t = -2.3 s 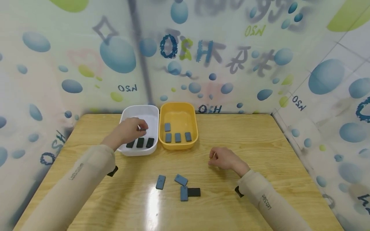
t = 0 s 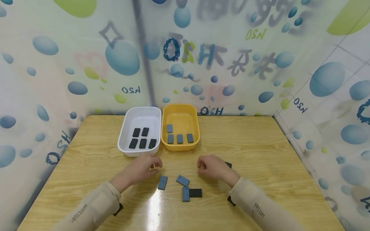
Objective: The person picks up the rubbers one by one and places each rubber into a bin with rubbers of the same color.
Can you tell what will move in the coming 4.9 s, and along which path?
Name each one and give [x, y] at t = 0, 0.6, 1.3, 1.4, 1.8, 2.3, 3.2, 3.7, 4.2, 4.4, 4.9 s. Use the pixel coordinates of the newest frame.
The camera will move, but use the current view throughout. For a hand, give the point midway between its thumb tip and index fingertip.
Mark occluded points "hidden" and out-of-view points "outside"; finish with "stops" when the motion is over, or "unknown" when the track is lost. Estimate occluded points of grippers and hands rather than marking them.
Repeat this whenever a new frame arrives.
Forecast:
blue rubber: [183, 181] [183, 181] [182, 180] [181, 180] [181, 180] [181, 180] [180, 179] [183, 173] [187, 163] [188, 159] [192, 148]
right hand: [195, 171] [184, 176] [175, 181] [175, 181] [175, 182] [175, 181] [175, 181] [178, 175] [181, 166] [183, 162] [186, 150]

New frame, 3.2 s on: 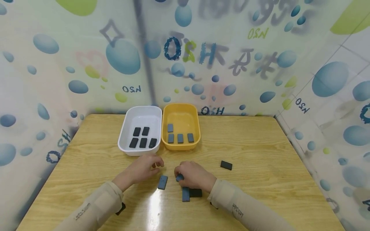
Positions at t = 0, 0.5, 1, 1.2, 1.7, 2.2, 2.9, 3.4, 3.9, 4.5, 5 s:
blue rubber: [180, 178] [183, 173] [187, 163] [189, 159] [192, 148] [191, 136] [187, 123] [186, 122] [182, 123] [180, 128] [179, 128]
right hand: [176, 181] [178, 175] [181, 165] [183, 161] [186, 150] [185, 138] [182, 124] [181, 123] [176, 122] [175, 125] [175, 128]

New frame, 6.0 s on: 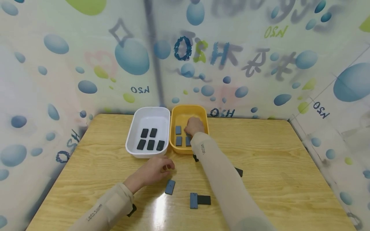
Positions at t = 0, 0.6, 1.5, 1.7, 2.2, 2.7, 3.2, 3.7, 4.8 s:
left hand: [169, 171] [168, 173] [169, 172] [170, 171] [170, 171] [168, 173] [166, 173] [180, 175] [209, 205]
right hand: [183, 129] [186, 122] [194, 136] [196, 140] [203, 153] [206, 164] [205, 170] [214, 168] [220, 169]

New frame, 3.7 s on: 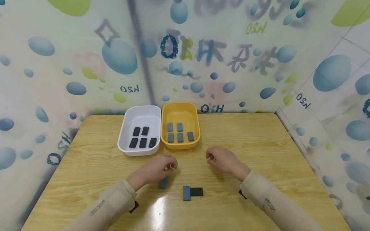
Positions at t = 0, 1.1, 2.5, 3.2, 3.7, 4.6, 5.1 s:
black rubber: [197, 192] [199, 192] [198, 184] [188, 170] [174, 156] [151, 134] [144, 127]
left hand: [171, 170] [200, 196] [200, 189] [189, 175] [177, 161] [153, 137] [145, 129]
right hand: [205, 161] [210, 162] [208, 164] [207, 165] [205, 166] [204, 173] [204, 173]

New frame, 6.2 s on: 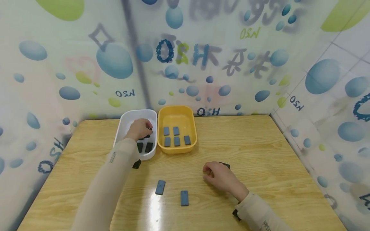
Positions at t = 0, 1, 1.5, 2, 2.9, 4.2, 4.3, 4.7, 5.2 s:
left hand: [148, 130] [151, 132] [147, 129] [147, 130] [158, 155] [156, 171] stops
right hand: [201, 176] [202, 174] [200, 175] [198, 175] [186, 181] [176, 197] stops

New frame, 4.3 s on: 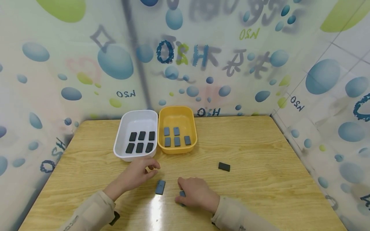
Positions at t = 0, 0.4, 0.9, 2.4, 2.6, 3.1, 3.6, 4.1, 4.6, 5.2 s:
blue rubber: [183, 197] [182, 195] [181, 193] [185, 169] [185, 167] [187, 156] [186, 146] [185, 136] [183, 128] [181, 126]
right hand: [176, 196] [177, 197] [177, 195] [178, 171] [179, 168] [180, 160] [179, 148] [179, 138] [178, 130] [177, 127]

